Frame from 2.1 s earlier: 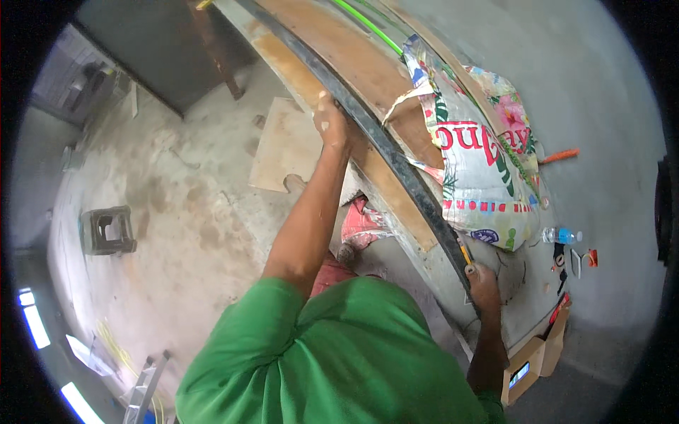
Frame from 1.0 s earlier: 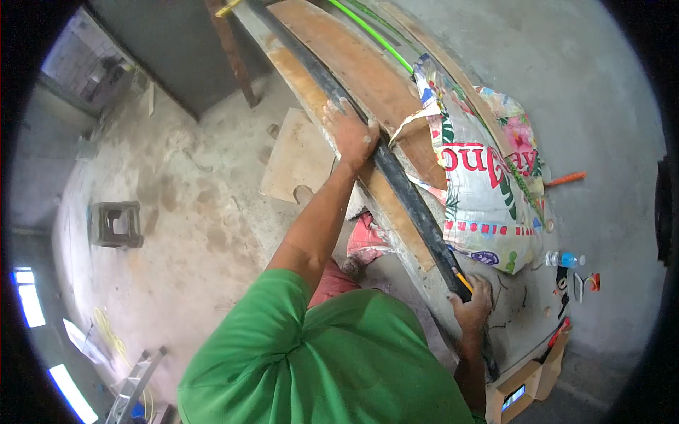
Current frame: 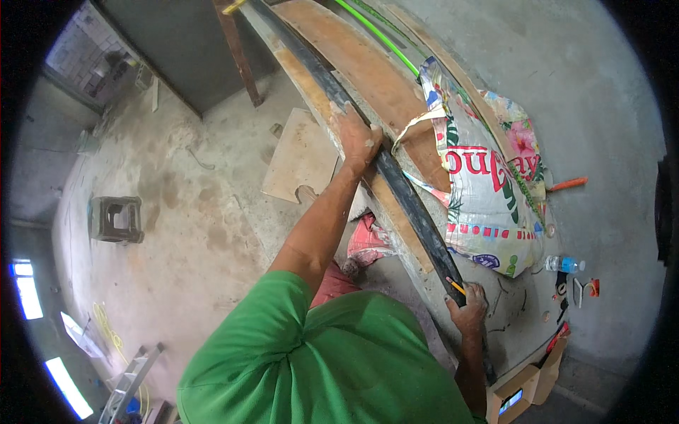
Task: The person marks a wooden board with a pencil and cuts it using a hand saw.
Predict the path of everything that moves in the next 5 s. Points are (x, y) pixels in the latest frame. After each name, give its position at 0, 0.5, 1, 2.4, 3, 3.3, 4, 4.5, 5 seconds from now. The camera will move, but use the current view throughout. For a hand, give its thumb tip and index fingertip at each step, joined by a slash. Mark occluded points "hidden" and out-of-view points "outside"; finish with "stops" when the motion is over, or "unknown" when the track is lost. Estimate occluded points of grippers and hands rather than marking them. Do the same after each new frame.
long black metal straightedge: (386, 165) (395, 178) (401, 185) (396, 175) (387, 166) (386, 165) (384, 155) (369, 133) (361, 115)
yellow pencil: (457, 286) (457, 287) (458, 290) (460, 294) (462, 290) (463, 292) (480, 200) (315, 45) (291, 47)
left hand: (375, 126)/(344, 102) (367, 119)/(343, 104) (366, 118)/(344, 97) (376, 124)/(355, 108) (369, 121)/(347, 100) (369, 121)/(348, 99) (374, 139)/(351, 106) (379, 142)/(358, 110) (375, 138)/(362, 112)
right hand: (449, 301)/(465, 284) (447, 307)/(463, 283) (452, 305)/(467, 286) (452, 307)/(468, 289) (452, 303)/(469, 286) (455, 302)/(469, 286) (488, 191)/(466, 186) (308, 46)/(313, 46) (288, 46)/(288, 44)

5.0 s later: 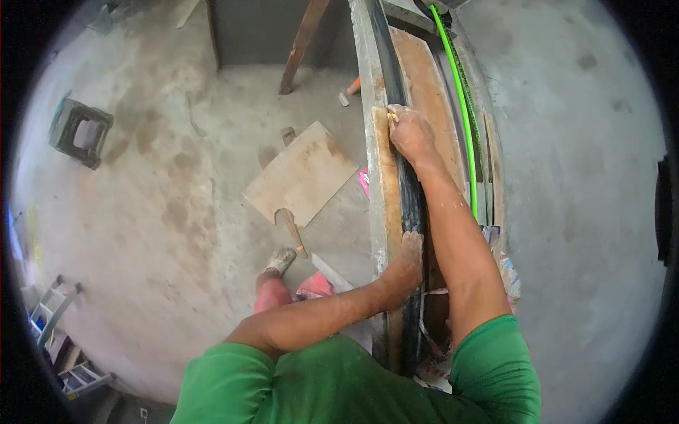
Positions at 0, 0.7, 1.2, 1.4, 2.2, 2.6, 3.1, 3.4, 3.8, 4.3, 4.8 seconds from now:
long black metal straightedge: (414, 249) (413, 238) (412, 220) (408, 237) (396, 247) (402, 255) (402, 267) (405, 264) (399, 274) (395, 287) (386, 280)
yellow pencil: (394, 117) (389, 106) (416, 226) (487, 222) (382, 189) (395, 294) (429, 332) (407, 305) (400, 338) (393, 367) (412, 392)
left hand: (414, 280)/(417, 247) (412, 273)/(420, 246) (428, 283)/(438, 259) (414, 271)/(419, 249) (415, 240)/(415, 237) (395, 228)/(412, 224) (408, 227)/(421, 234) (400, 236)/(413, 231) (404, 240)/(417, 233) (395, 223)/(401, 214) (393, 217)/(396, 206)
right hand: (392, 115)/(391, 108) (387, 106)/(390, 107) (413, 229)/(415, 227) (486, 219)/(481, 212) (361, 213)/(376, 191) (390, 297)/(397, 287) (434, 333)/(429, 328) (402, 303)/(409, 294) (385, 232)/(393, 219) (391, 366)/(399, 357) (408, 392)/(414, 385)

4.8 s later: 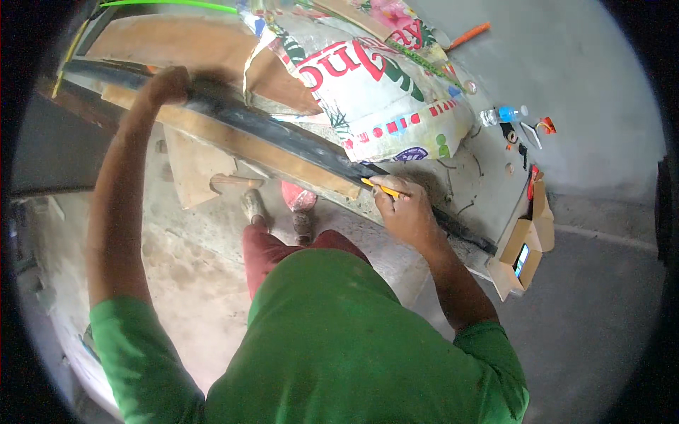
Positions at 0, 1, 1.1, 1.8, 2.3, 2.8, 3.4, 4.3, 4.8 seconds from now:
long black metal straightedge: (259, 125) (270, 130) (271, 129) (259, 104) (263, 93) (250, 106) (284, 90) (302, 91) (154, 45)
yellow pencil: (384, 190) (353, 198) (357, 200) (251, 154) (281, 148) (311, 143) (356, 134) (350, 132) hidden
narrow light wooden board: (221, 135) (221, 135) (221, 135) (221, 135) (221, 135) (221, 135) (229, 113) (180, 173) (188, 179)
left hand: (185, 96)/(179, 89) (202, 114)/(195, 88) (202, 113)/(194, 88) (194, 85)/(188, 87) (205, 64)/(199, 73) (182, 87)/(183, 83) (191, 112)/(190, 113) (128, 190)/(124, 186) (137, 191)/(135, 188)
right hand: (378, 194)/(375, 180) (358, 210)/(353, 193) (358, 208)/(353, 191) (255, 159)/(239, 143) (178, 116)/(178, 107) (302, 159)/(298, 136) (342, 142)/(346, 110) (343, 139)/(349, 103) (487, 150)/(487, 144)

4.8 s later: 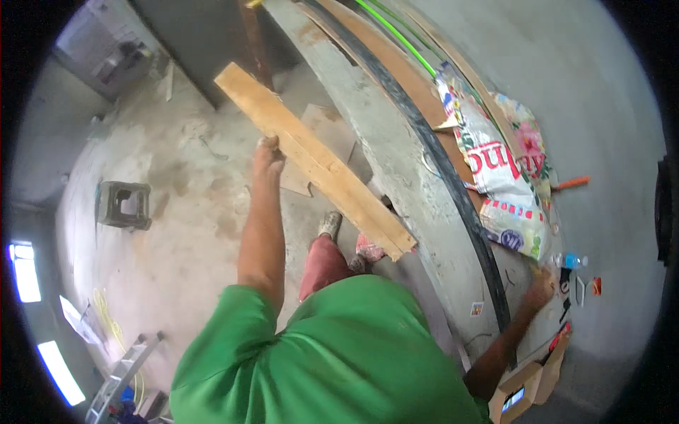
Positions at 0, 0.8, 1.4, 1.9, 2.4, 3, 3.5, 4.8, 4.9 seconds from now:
narrow light wooden board: (316, 161) (210, 185) (141, 261) (135, 240) (115, 225) (111, 215) (109, 211) (106, 203) (106, 203)
hand saw with blue handle: hidden (95, 210) (95, 210) (95, 210) (95, 210) (95, 210) (95, 210) (104, 174) (109, 174)
left hand: (276, 134)/(274, 132) (183, 181)/(195, 172) (123, 272)/(129, 266) (129, 255)/(132, 256) (109, 237)/(112, 239) (107, 227)/(110, 228) (105, 222)/(108, 222) (116, 161)/(120, 162) (114, 160)/(118, 162)
right hand: (542, 274)/(544, 270) (546, 270)/(549, 267) (288, 197)/(294, 193) (257, 168)/(260, 169) (195, 113)/(199, 114) (127, 119)/(130, 119) (95, 164)/(98, 164) (107, 143)/(110, 142) (112, 138)/(114, 137)

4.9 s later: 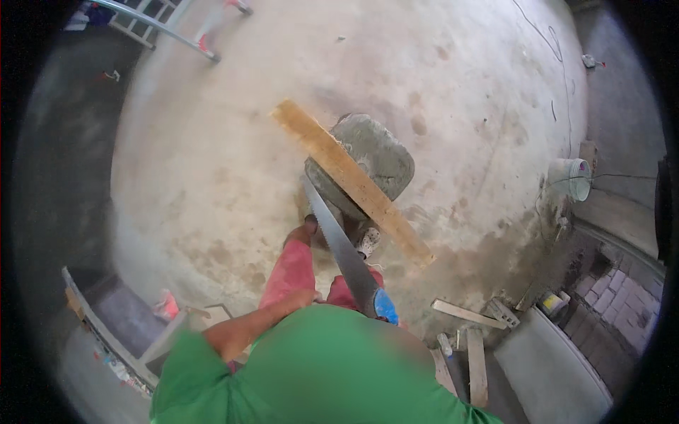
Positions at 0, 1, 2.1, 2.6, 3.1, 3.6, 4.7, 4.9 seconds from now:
narrow light wooden board: (354, 180) (354, 180) (361, 181) (370, 188) (362, 187) (365, 189) (378, 185) (376, 187)
hand saw with blue handle: (350, 260) (361, 188) (278, 107) (267, 115) (264, 116) (274, 107) (273, 110) (272, 103)
left hand: (319, 308)/(317, 303) (292, 236)/(295, 236) (299, 124)/(304, 130) (306, 124)/(312, 130) (299, 124)/(305, 130) (305, 128)/(310, 130) (310, 125)/(315, 128) (310, 126)/(317, 129)
right hand: (383, 322)/(382, 321) (382, 318)/(387, 316) (329, 152)/(333, 133) (334, 170)/(338, 150) (323, 164)/(324, 147) (308, 138)/(314, 126) (323, 145)/(326, 132) (304, 125)/(310, 122)

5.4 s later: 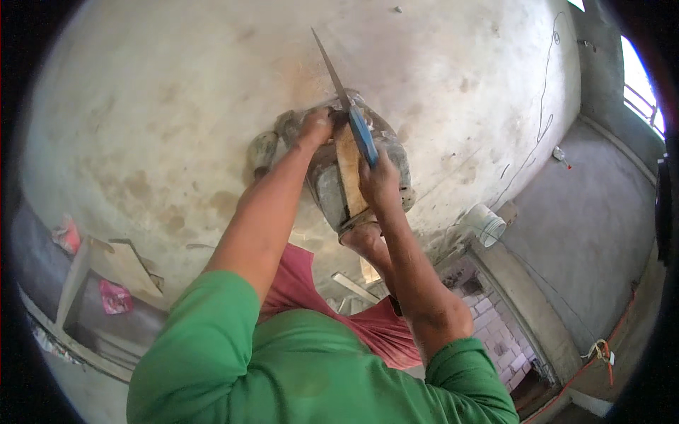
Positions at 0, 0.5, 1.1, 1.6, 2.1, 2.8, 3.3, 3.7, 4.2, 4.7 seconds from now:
hand saw with blue handle: (346, 102) (381, 191) (383, 208) (369, 173) (357, 117) (349, 122) (354, 114) (390, 229) (341, 122) (385, 218)
left hand: (332, 116)/(329, 119) (337, 122)/(337, 123) (337, 119)/(337, 120) (335, 121)/(331, 121) (342, 122)/(343, 123) (333, 119)/(329, 119) (339, 117)/(333, 114) (341, 121)/(339, 122) (329, 113)/(327, 109) (340, 114)/(335, 114)
right hand: (364, 158)/(371, 147) (405, 263)/(410, 251) (405, 282)/(412, 265) (391, 240)/(394, 227) (375, 169)/(381, 164) (370, 182)/(376, 170) (369, 175)/(376, 165) (411, 295)/(416, 280) (361, 173)/(371, 160) (407, 291)/(412, 272)

